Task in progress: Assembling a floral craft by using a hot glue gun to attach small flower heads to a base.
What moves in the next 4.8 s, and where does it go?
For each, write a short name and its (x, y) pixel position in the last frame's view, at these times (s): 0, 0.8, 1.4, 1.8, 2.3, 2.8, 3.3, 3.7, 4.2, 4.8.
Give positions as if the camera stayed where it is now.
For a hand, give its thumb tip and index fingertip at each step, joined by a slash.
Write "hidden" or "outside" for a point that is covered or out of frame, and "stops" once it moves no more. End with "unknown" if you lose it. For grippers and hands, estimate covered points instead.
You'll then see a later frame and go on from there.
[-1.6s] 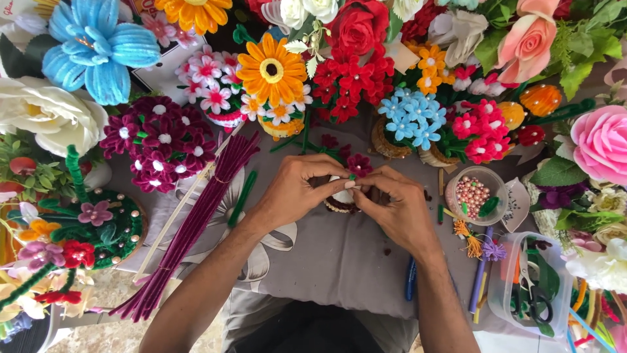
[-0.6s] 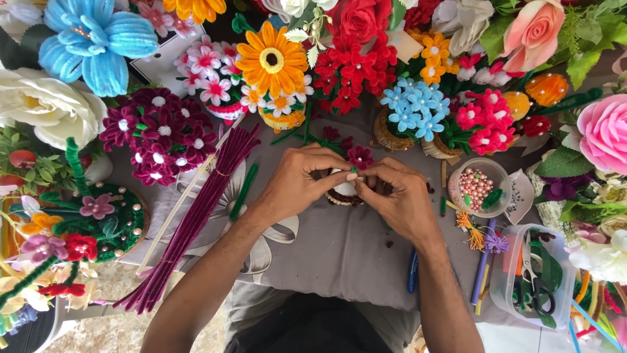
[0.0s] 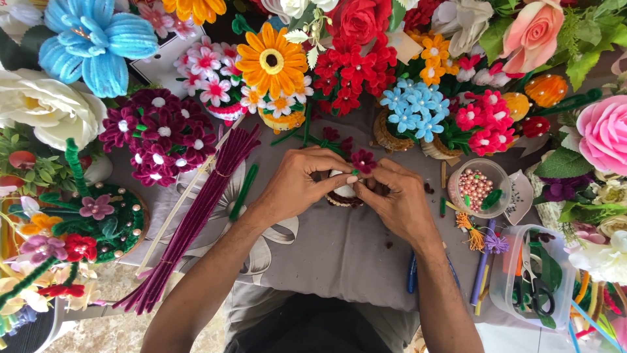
left hand: (353, 176)/(360, 171) (349, 178)/(355, 168) (349, 176)/(356, 172) (347, 177)/(355, 174) (347, 177)/(355, 174) (346, 176)/(354, 174) (348, 177)/(356, 174) (348, 179)/(355, 174) (343, 177)/(346, 175) (343, 181)/(343, 183)
right hand: (352, 182)/(355, 183) (352, 182)/(358, 188) (351, 183)/(356, 187) (350, 184)/(358, 190) (350, 183)/(359, 189) (352, 185)/(359, 190) (351, 185)/(362, 193) (352, 184)/(364, 193) (358, 175)/(360, 178) (353, 173)/(350, 172)

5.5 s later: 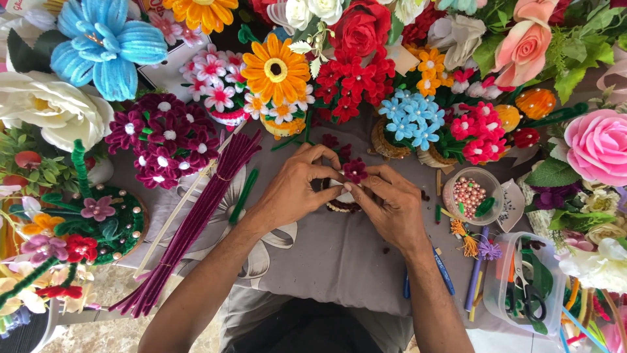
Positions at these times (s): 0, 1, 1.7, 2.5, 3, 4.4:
left hand: (343, 188)/(341, 186) (348, 184)/(354, 177) (346, 182)/(351, 175) (347, 185)/(351, 176) (344, 180)/(350, 174) (338, 186)/(342, 183)
right hand: (351, 183)/(349, 180) (354, 181)/(358, 172) (354, 179)/(353, 177) (366, 173)/(357, 171) (352, 181)/(360, 171) (352, 183)/(354, 185)

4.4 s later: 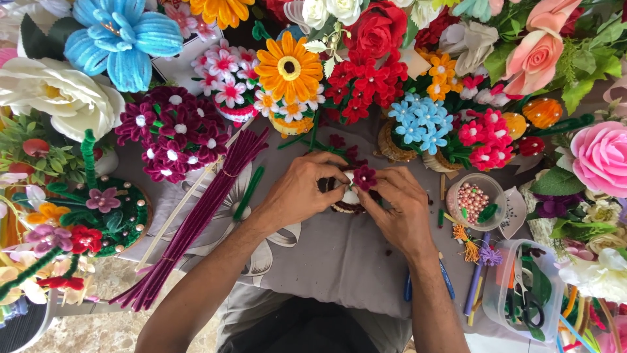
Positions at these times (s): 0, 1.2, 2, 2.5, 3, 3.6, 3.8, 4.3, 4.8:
maroon pipe-cleaner flower with green stem: hidden (384, 198) (392, 197) (403, 199) (367, 219) (379, 262) (383, 259) (402, 192) (388, 186)
right hand: (359, 183)/(361, 185) (404, 202)/(404, 198) (395, 225)/(401, 231) (390, 233)/(394, 234) (362, 254)/(364, 248) (363, 268)/(359, 263) (362, 270)/(368, 271) (377, 198)/(382, 191) (367, 189)/(369, 184)

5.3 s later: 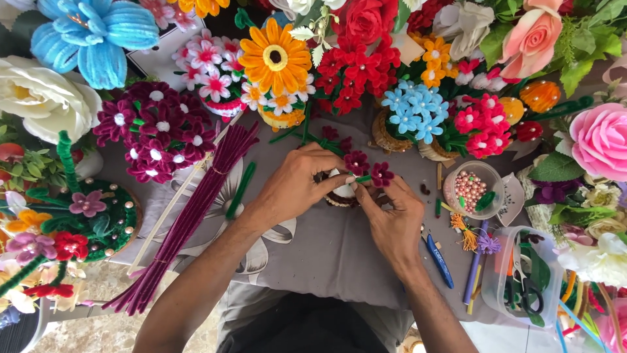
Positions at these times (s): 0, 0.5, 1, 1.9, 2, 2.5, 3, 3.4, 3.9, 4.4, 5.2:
maroon pipe-cleaner flower with green stem: (377, 176) (374, 178) (373, 178) (371, 182) (370, 182) (362, 186) stops
left hand: (350, 177)/(349, 174) (348, 177)/(349, 173) (348, 177)/(347, 176) (349, 177)/(348, 175) (349, 177)/(349, 175) (349, 178)/(349, 174) (347, 177)/(351, 170) (339, 180)/(344, 174) (350, 191)/(352, 187) stops
right hand: (356, 184)/(359, 181) (354, 182)/(357, 181) (355, 184)/(358, 182) (355, 183)/(357, 183) (353, 184)/(356, 186) (350, 186)/(356, 192) (349, 185)/(354, 194) (350, 187)/(358, 199) (345, 188)/(354, 196) (351, 193)/(360, 198) (350, 191)/(360, 196)

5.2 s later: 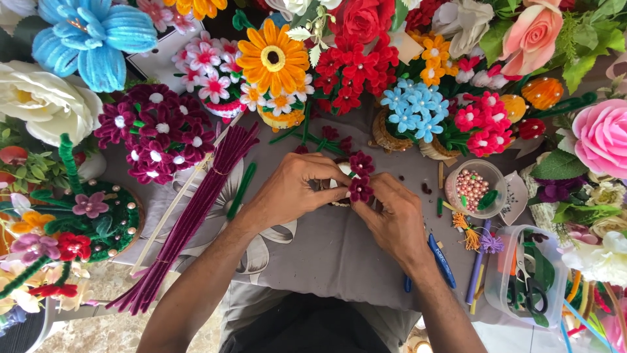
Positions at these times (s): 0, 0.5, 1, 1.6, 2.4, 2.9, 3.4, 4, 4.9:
left hand: (351, 190)/(353, 188) (333, 176)/(343, 168) (337, 181)/(345, 174) stops

